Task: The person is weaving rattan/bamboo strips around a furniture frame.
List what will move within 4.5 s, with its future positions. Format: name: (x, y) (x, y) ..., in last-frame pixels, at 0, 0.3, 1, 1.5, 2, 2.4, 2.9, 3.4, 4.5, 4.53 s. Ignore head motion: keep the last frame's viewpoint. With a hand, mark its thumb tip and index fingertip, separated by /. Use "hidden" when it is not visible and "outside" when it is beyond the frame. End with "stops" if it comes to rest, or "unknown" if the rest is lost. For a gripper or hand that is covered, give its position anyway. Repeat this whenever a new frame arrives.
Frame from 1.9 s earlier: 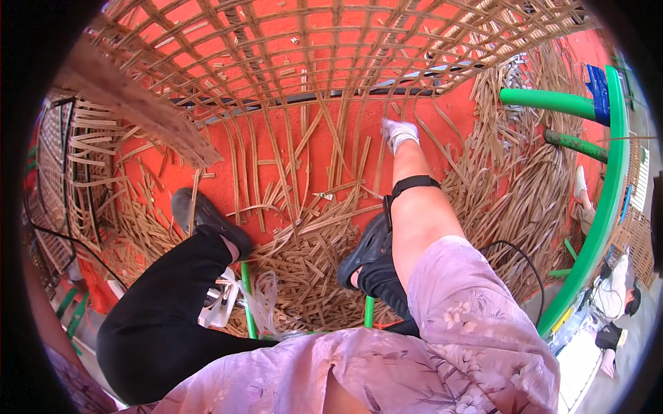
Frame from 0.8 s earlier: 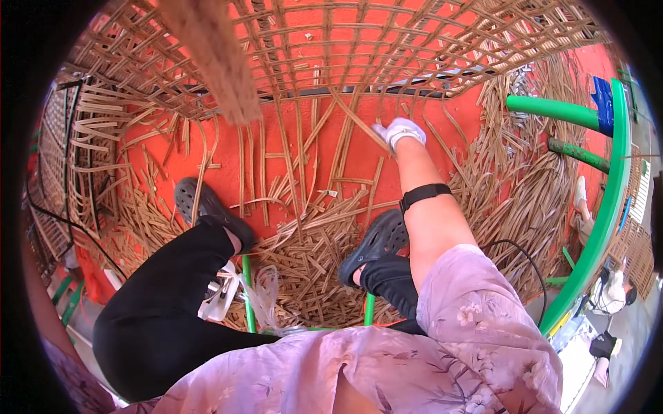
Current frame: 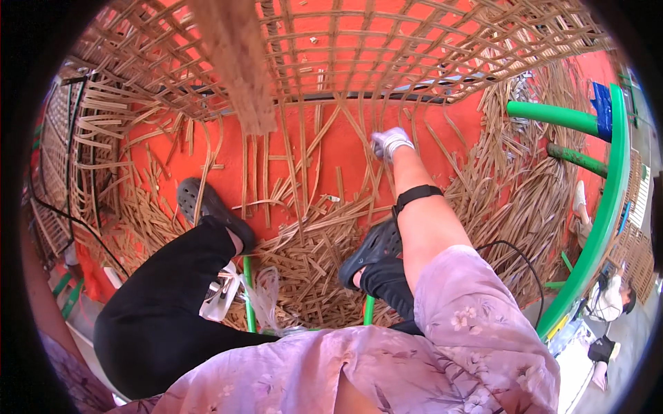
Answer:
right hand: (370, 134)/(377, 140) (343, 105)/(345, 111) (350, 163)/(361, 161) (324, 200)/(337, 166) outside outside outside outside outside outside

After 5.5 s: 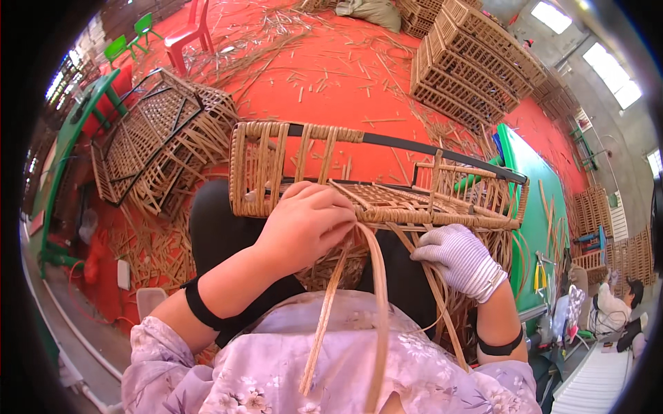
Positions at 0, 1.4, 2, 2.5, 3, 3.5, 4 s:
flat rattan strip: (379, 285) (351, 164) (354, 163) (355, 158) (356, 158) (356, 167) (359, 165)
left hand: (348, 231)/(351, 220) (357, 130)/(341, 138) (347, 175)/(333, 182) (355, 163)/(340, 177) (356, 161)/(340, 174) (354, 148)/(348, 140) (355, 150)/(358, 141)
right hand: (430, 260)/(419, 257) (355, 151)/(365, 128) (359, 152)/(347, 159) (361, 165)/(355, 172) (363, 160)/(362, 181) (359, 167)/(366, 185) (372, 129)/(395, 134)

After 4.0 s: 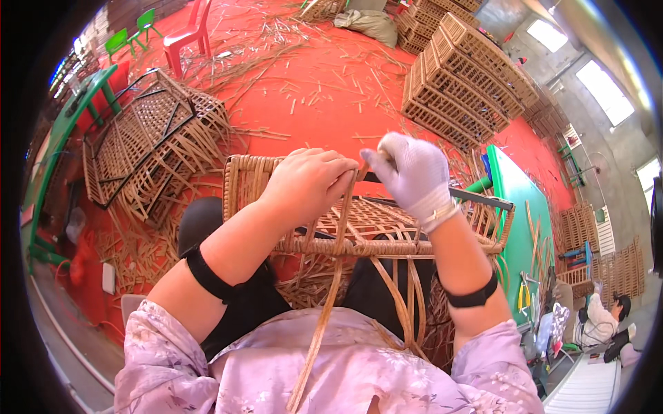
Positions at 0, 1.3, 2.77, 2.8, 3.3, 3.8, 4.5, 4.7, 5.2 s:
flat rattan strip: (350, 191) (350, 199) (379, 193) (380, 193) (382, 199) (385, 194) (351, 175) (354, 188) (354, 198)
left hand: (347, 175)/(349, 166) (360, 186)/(356, 175) (355, 203)/(351, 179) (350, 209)/(341, 195) (351, 196)/(342, 198) (356, 192)/(349, 166) (361, 183)/(358, 168) (359, 186)/(353, 171) (361, 187)/(359, 177)
right hand: (365, 155)/(388, 161) (365, 203)/(371, 190) (384, 188)/(370, 188) (385, 188)/(371, 188) (377, 211)/(365, 213) (393, 196)/(389, 196) (352, 152)/(359, 161) (375, 139)/(380, 143) (373, 195)/(363, 204)

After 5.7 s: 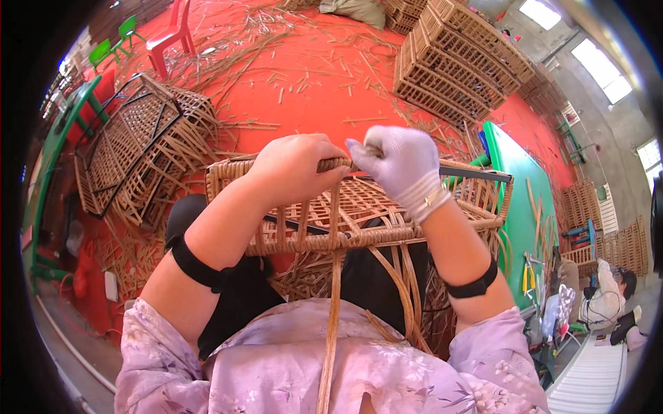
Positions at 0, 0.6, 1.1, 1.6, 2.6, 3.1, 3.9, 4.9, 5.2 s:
woven rattan furniture frame: (359, 207) (371, 206) (377, 207) (388, 205) (392, 212) (403, 216) (365, 214) (369, 206) (366, 206)
grey pneumatic staple gun: (524, 329) (524, 329) (524, 329) (524, 329) (524, 329) (521, 330) (520, 326) (430, 219) (400, 201)
flat rattan strip: (342, 171) (344, 175) (351, 185) (352, 193) (341, 190) (335, 188) (338, 201) stops
left hand: (341, 175)/(338, 165) (354, 174)/(354, 156) (349, 175)/(335, 171) (341, 181)/(352, 159) (340, 158)/(339, 150) (361, 140)/(331, 159) (378, 146)/(352, 171) stops
right hand: (352, 147)/(377, 155) (330, 148)/(343, 154) (375, 182)/(375, 182) (358, 175)/(343, 193) (451, 259)/(437, 262) (531, 337)/(520, 345) (539, 328)/(525, 327) (447, 248)/(456, 232) (425, 234)/(437, 219)

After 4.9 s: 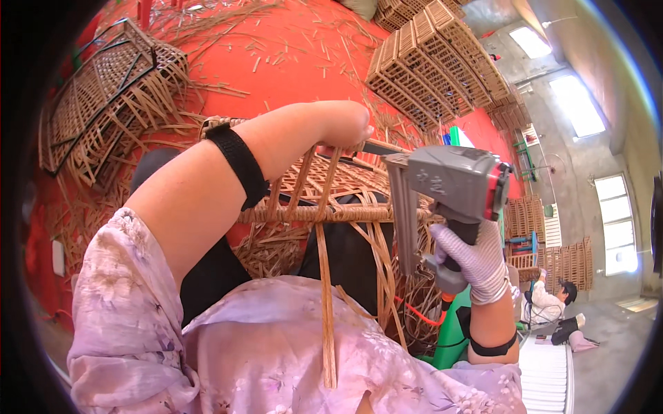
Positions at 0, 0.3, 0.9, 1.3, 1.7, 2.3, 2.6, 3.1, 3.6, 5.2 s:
woven rattan furniture frame: (347, 184) (346, 185) (346, 184) (331, 183) (342, 185) (352, 182) (342, 177) (336, 173) (324, 172) (324, 172)
grey pneumatic staple gun: (451, 197) (411, 167) (408, 161) (456, 186) (523, 261) (479, 315) (478, 313) (480, 308) stops
yellow-handled cutting pliers: (477, 269) (477, 269) (477, 269) (477, 269) (477, 269) (477, 269) (477, 269) (476, 267) (485, 267) (400, 161)
flat rattan strip: (331, 171) (332, 170) (332, 171) (331, 170) (327, 173) (332, 176) (307, 149) (317, 145) stops
left hand: (373, 129)/(340, 147) (374, 130)/(343, 150) (374, 131)/(343, 151) (371, 132)/(338, 147) (364, 129)/(334, 144) (352, 131)/(307, 129) (331, 105)/(293, 109) (321, 84)/(305, 98) (342, 92)/(334, 91) (364, 91)/(351, 91)
right hand: (436, 228)/(440, 216) (416, 214)/(425, 202) (412, 213)/(417, 191) (415, 214)/(418, 208) (485, 264)/(483, 259) (474, 316)/(467, 318) (473, 314)/(472, 322) (471, 274)/(476, 275) (486, 267)/(485, 269) (397, 181)/(413, 161)

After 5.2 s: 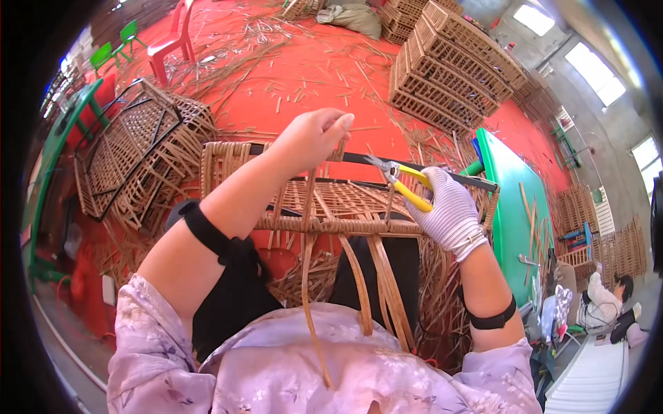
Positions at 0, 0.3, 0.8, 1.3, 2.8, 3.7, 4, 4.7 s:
yellow-handled cutting pliers: (402, 180) (390, 176) (379, 167) (428, 176) (512, 265) stops
flat rattan strip: (309, 310) (309, 310) (309, 310) (309, 310) (374, 188) (340, 170) (337, 184) (338, 189)
left hand: (351, 119)/(345, 120) (344, 113)/(347, 125) (344, 113)/(346, 129) (335, 111)/(337, 123) (342, 136)/(331, 152) (339, 156)/(336, 148) (341, 160)/(334, 155) (339, 172)/(330, 160)
right hand: (410, 200)/(424, 176) (405, 197)/(420, 168) (394, 183)/(408, 158) (439, 184)/(454, 171) (335, 235)/(336, 233) (331, 192)/(327, 212) (330, 191)/(332, 193) (340, 174)/(335, 178)

